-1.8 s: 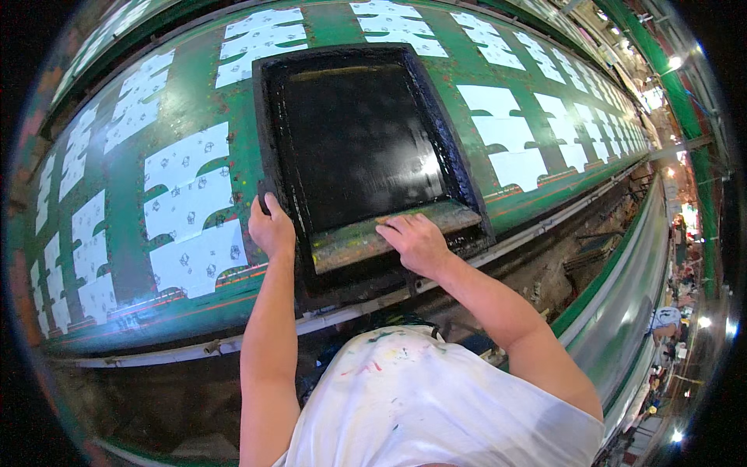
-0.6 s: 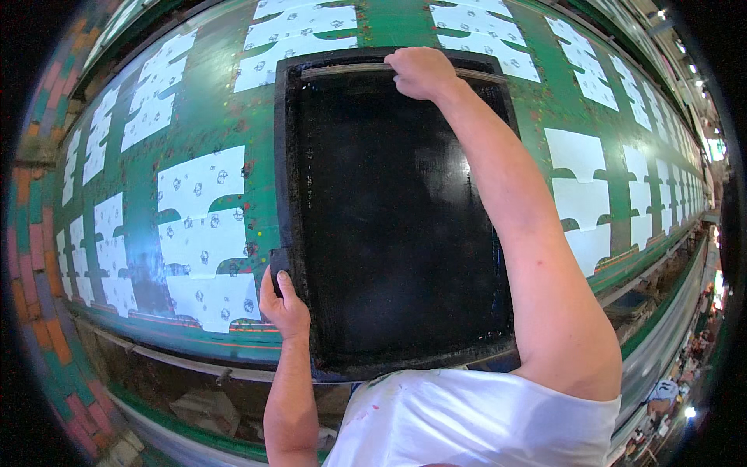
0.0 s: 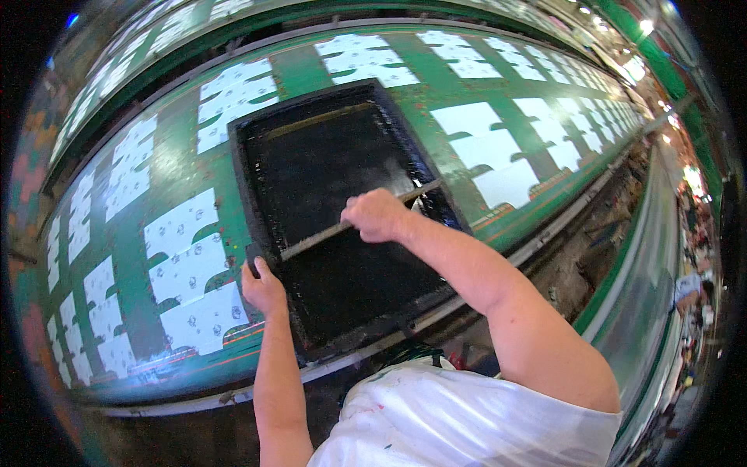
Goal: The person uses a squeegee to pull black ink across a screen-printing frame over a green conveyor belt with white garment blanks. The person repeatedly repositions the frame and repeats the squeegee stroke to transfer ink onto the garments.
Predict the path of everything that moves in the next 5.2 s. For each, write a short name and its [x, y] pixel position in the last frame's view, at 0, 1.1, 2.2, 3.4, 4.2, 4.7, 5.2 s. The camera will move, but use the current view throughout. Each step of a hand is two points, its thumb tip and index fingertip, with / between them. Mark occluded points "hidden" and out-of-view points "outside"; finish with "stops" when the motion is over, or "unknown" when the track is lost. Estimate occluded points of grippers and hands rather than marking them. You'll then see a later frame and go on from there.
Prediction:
black screen-printing frame: [341, 208] [343, 196] [359, 198] [473, 152] [475, 158] stops
paint-stained wooden squeegee: [362, 221] [375, 284] [392, 314] [515, 247] [523, 228] [527, 233] [505, 195]
left hand: [257, 258]/[246, 258] [244, 252]/[229, 252] [254, 268]/[242, 258] [429, 202]/[413, 193] [432, 197]/[411, 195] [407, 168]/[396, 166] [409, 173]/[398, 163]
right hand: [362, 227]/[356, 222] [447, 269]/[442, 253] [456, 203]/[460, 192] [537, 178]/[538, 169] [538, 230]/[528, 223] [538, 233]/[526, 227] [512, 193]/[503, 186]

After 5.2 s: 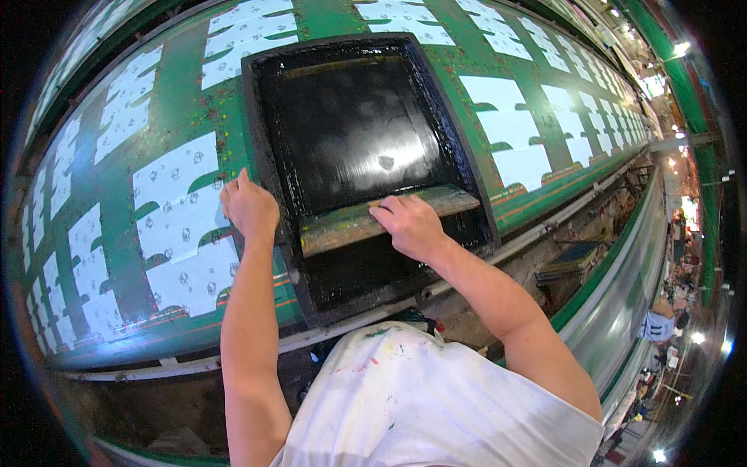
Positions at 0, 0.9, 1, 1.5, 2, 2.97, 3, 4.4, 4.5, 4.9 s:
black screen-printing frame: [362, 163] [362, 163] [362, 163] [362, 163] [362, 163] [362, 163] [365, 157] [476, 124] [483, 128] [492, 127]
paint-stained wooden squeegee: [389, 218] [340, 61] [343, 65] [377, 167] [401, 256] [392, 270] [392, 270] [510, 225] [515, 224] [523, 221]
left hand: [251, 186]/[243, 172] [245, 203]/[234, 189] [244, 202]/[235, 187] [247, 185]/[238, 175] [268, 181]/[245, 180] [260, 218]/[244, 219] [260, 219]/[245, 219] [422, 176]/[403, 163] [435, 176]/[415, 163] [455, 172]/[440, 159]
right hand: [390, 221]/[377, 210] [344, 62]/[336, 60] [346, 67]/[340, 66] [383, 172]/[376, 168] [404, 268]/[399, 261] [458, 199]/[471, 175] [457, 197]/[471, 175] [538, 166]/[540, 157] [543, 166]/[545, 157] [547, 167]/[549, 158]

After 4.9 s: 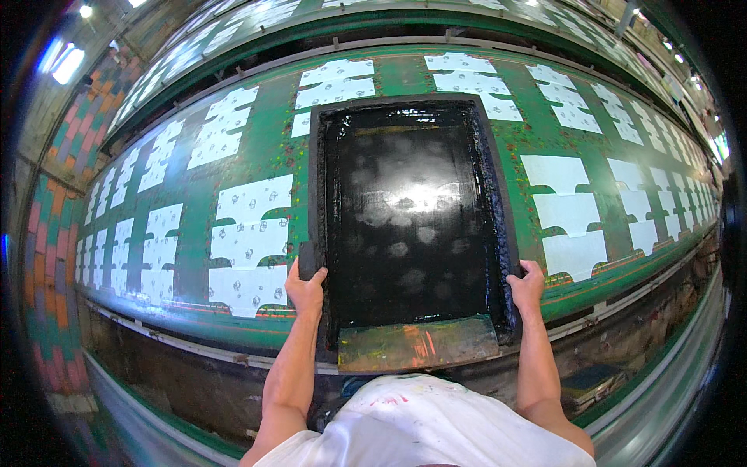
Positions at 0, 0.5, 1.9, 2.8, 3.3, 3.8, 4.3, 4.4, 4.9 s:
paint-stained wooden squeegee: [418, 344] [418, 342] [412, 233] [404, 129] [419, 213] [425, 329] [421, 340] [421, 341] [415, 340]
left hand: [324, 271]/[310, 256] [330, 269]/[313, 255] [313, 265]/[311, 256] [302, 274]/[305, 268] [307, 262]/[307, 258] [326, 252]/[307, 242] [316, 252]/[301, 250] [312, 253]/[298, 250] [309, 261]/[298, 258]
right hand: [509, 277]/[517, 264] [449, 355]/[443, 331] [412, 240]/[403, 229] [404, 135]/[402, 131] [420, 216]/[411, 210] [421, 332]/[415, 323] [420, 373]/[419, 348] [439, 368]/[439, 347] [500, 289]/[515, 268]

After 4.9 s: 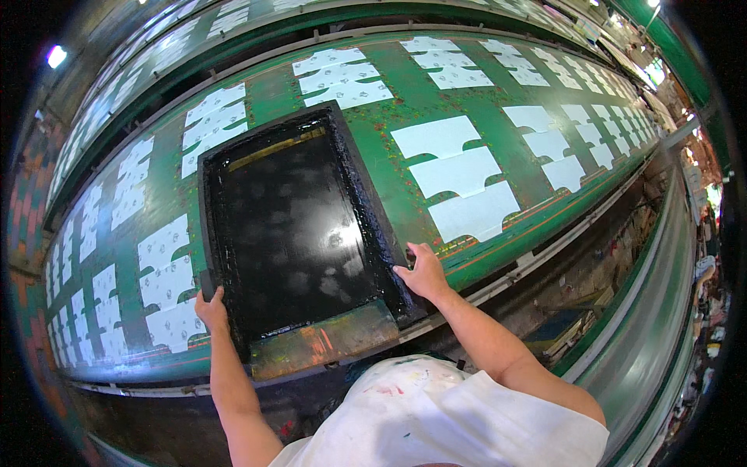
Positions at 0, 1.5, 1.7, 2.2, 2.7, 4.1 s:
black screen-printing frame: [298, 233] [422, 174] [436, 172] [445, 178] stops
paint-stained wooden squeegee: [323, 340] [472, 280] [488, 273] [498, 268] [496, 266] [455, 175]
left hand: [219, 289]/[211, 288] [351, 239]/[338, 233] [371, 236]/[357, 229] [376, 237]/[363, 230] [389, 232]/[365, 229] [357, 203]/[350, 200]
right hand: [398, 269]/[409, 245] [512, 211]/[515, 202] [521, 207]/[523, 198] [522, 223]/[522, 204] [517, 271]/[505, 262] [452, 174]/[447, 171]

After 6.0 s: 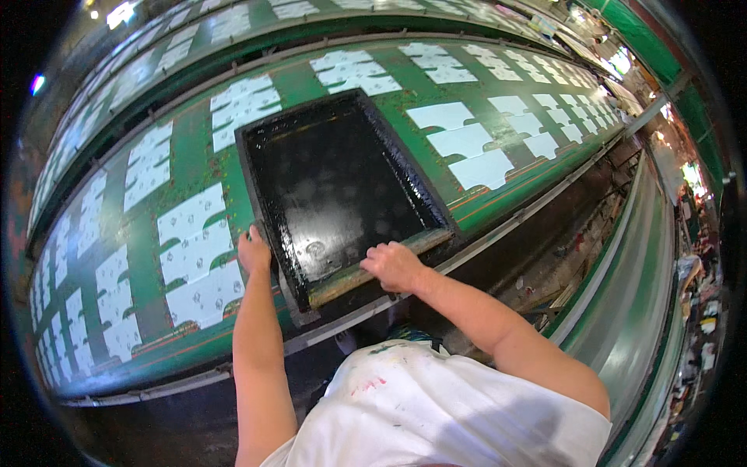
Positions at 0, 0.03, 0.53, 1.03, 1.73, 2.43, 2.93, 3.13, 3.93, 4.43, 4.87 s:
black screen-printing frame: [333, 193] [333, 193] [333, 193] [333, 193] [342, 192] [425, 146] [453, 146] stops
paint-stained wooden squeegee: [379, 266] [380, 267] [374, 276] [378, 278] [381, 283] [482, 218] [507, 210] [506, 209] [510, 197] [509, 203] [499, 189]
left hand: [253, 224]/[246, 228] [252, 226]/[247, 231] [256, 243]/[242, 244] [249, 252]/[232, 254] [255, 260]/[243, 255] [367, 196]/[353, 189] [410, 187]/[399, 180] [409, 188]/[398, 181] [413, 185]/[394, 181] [410, 169]/[402, 174] [405, 175]/[397, 180]
right hand: [379, 274]/[373, 267] [378, 278]/[372, 269] [417, 289]/[410, 271] [448, 229]/[448, 216] [428, 207]/[432, 195] [497, 171]/[499, 163] [513, 170]/[514, 162] [513, 170]/[513, 162] [515, 206]/[505, 199] [512, 209]/[501, 205] [497, 194]/[488, 188]

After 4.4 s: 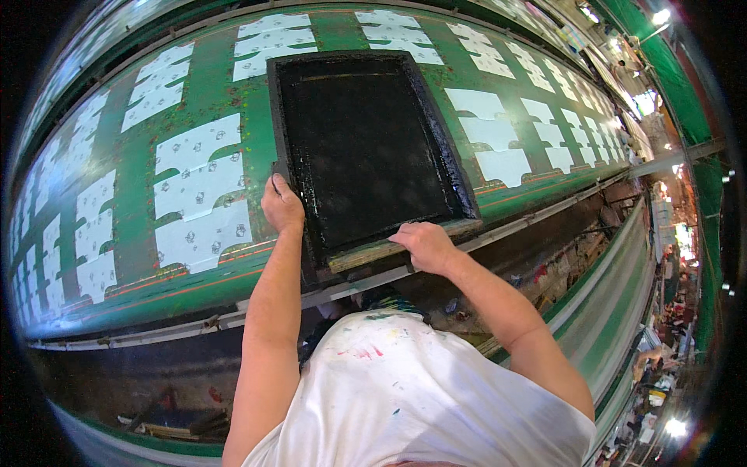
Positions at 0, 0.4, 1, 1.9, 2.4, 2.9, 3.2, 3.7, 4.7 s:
paint-stained wooden squeegee: [404, 243] [393, 221] [360, 99] [360, 95] [390, 191] [396, 246] [395, 246] [401, 244] [405, 246]
left hand: [277, 175]/[276, 176] [270, 182]/[272, 182] [265, 198]/[263, 197] [263, 199]/[258, 201] [277, 180]/[263, 178] [284, 180]/[259, 169] [272, 178]/[247, 180] [257, 186]/[234, 188] [271, 194]/[260, 187]
right hand: [411, 250]/[396, 241] [392, 226]/[379, 215] [354, 104]/[350, 103] [359, 101]/[352, 100] [388, 193]/[378, 189] [387, 261]/[383, 239] [391, 276]/[385, 252] [452, 202]/[458, 184] [459, 183]/[465, 171]

